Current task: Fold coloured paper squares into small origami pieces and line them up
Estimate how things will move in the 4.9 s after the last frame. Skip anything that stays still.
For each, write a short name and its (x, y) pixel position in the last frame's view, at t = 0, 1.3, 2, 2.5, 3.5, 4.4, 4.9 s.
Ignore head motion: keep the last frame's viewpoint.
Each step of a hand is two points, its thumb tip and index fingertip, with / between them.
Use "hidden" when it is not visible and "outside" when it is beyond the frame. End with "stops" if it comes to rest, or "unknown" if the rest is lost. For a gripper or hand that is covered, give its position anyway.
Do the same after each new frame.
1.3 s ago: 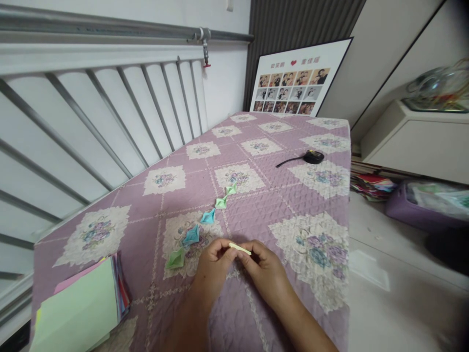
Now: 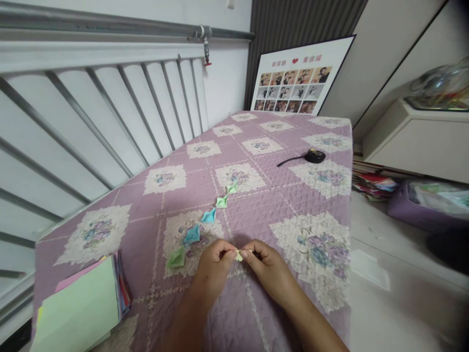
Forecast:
yellow origami piece: (239, 256) (239, 246) (240, 251) (239, 251) (239, 245) (238, 251) (239, 251)
left hand: (232, 251)/(235, 256) (229, 244)/(232, 242) (232, 248)/(235, 252) (232, 249)/(236, 246) (225, 240)/(226, 240) (229, 255)/(237, 244) (229, 254)/(238, 251)
right hand: (241, 250)/(243, 259) (246, 246)/(245, 250) (245, 247)/(244, 254) (246, 246)/(245, 253) (250, 243)/(249, 247) (247, 251)/(240, 252) (248, 251)/(240, 247)

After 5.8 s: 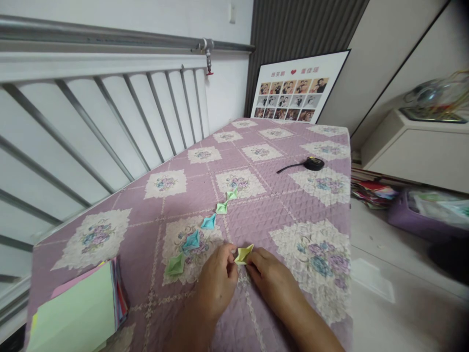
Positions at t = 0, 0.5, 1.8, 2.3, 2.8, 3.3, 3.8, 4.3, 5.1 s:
yellow origami piece: (243, 254) (261, 235) (241, 197) stops
left hand: (230, 265)/(237, 251) (229, 263)/(239, 259) (231, 262)/(239, 261) (231, 262)/(239, 261) (230, 262)/(239, 261) (231, 262)/(239, 261) (230, 262)/(239, 262) (231, 262)/(239, 262) (235, 287)/(245, 281)
right hand: (250, 262)/(247, 268) (265, 243)/(262, 244) (247, 202)/(245, 205) (247, 202)/(246, 204) (248, 203)/(245, 202) (252, 201)/(252, 201) (253, 199)/(253, 199) (258, 199)/(259, 198) (255, 314)/(253, 283)

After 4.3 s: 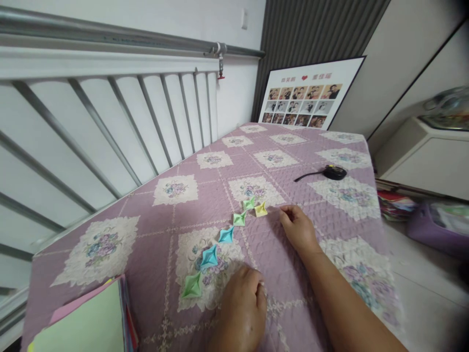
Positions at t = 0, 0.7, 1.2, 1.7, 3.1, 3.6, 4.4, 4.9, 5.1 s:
light green paper square: (85, 324) (85, 324) (85, 324) (85, 324) (85, 324) (85, 324) (95, 321) (101, 304) (100, 300)
left hand: (256, 287)/(265, 287) (266, 322)/(277, 314) outside outside outside outside outside outside outside
right hand: (281, 212)/(280, 211) outside/(284, 314) outside outside outside outside outside outside outside

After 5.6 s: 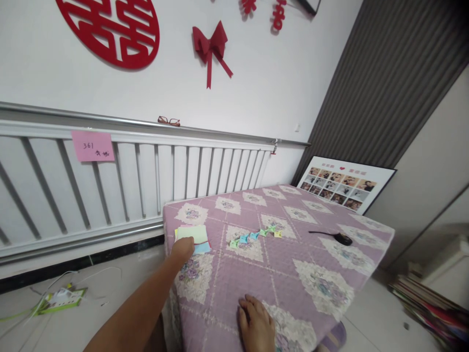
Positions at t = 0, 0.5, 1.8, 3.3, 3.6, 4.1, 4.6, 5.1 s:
light green paper square: (193, 234) (193, 234) (193, 235) (204, 241) (217, 278) (225, 301) (225, 303) (229, 309)
left hand: (193, 248)/(191, 244) (195, 249)/(192, 244) (194, 248)/(191, 244) (197, 250)/(197, 251) (215, 295)/(216, 297) (217, 320)/(222, 313) (197, 307)/(206, 300) (206, 312)/(208, 303)
right hand: (243, 308)/(239, 302) (242, 308)/(239, 302) (243, 308)/(239, 301) (244, 309)/(241, 297) (241, 315)/(240, 291) (245, 320)/(236, 309) (243, 319)/(237, 311) (244, 311)/(247, 294)

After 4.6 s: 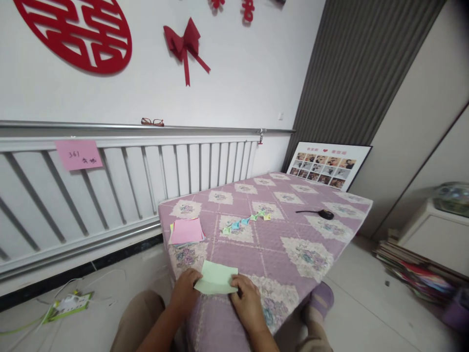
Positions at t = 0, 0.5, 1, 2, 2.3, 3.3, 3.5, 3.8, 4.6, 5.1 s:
left hand: (195, 287)/(202, 280) (203, 289)/(205, 282) (218, 313)/(224, 287) (219, 321)/(226, 293) (205, 301)/(212, 282) (211, 296)/(215, 294) (204, 290)/(208, 292) (202, 286)/(203, 289) (205, 281)/(201, 285) (203, 282)/(200, 283)
right hand: (235, 290)/(230, 284) (236, 284)/(239, 270) (236, 285)/(239, 269) (228, 291)/(223, 290) (232, 289)/(227, 289) (221, 297)/(221, 300) (222, 297)/(223, 301) (223, 292)/(225, 298) (225, 289)/(228, 296) (226, 289)/(228, 295)

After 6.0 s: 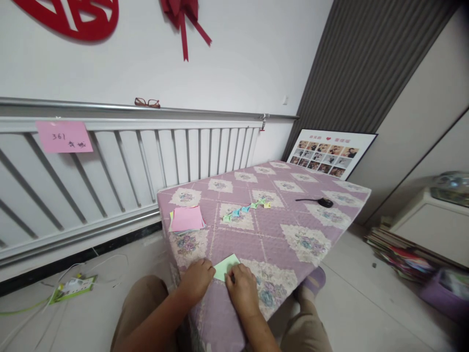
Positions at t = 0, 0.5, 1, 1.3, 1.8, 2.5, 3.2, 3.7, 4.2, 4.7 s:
light green paper square: (225, 268) (226, 268) (226, 266) (226, 266) (242, 262) (229, 271) (221, 273) stops
left hand: (212, 275)/(213, 275) (214, 275)/(213, 275) (216, 272)/(215, 272) (219, 268)/(218, 271) (209, 263)/(212, 254) (221, 268)/(225, 266) (209, 270)/(214, 263) (208, 268)/(213, 263) (205, 277)/(211, 275) (207, 268)/(206, 271)
right hand: (231, 275)/(230, 277) (231, 274)/(231, 277) (226, 275)/(225, 279) (228, 273)/(225, 277) (248, 264)/(243, 265) (237, 268)/(235, 276) (231, 277)/(228, 282) (223, 288)/(223, 283) (225, 281)/(225, 286) (226, 275)/(228, 283)

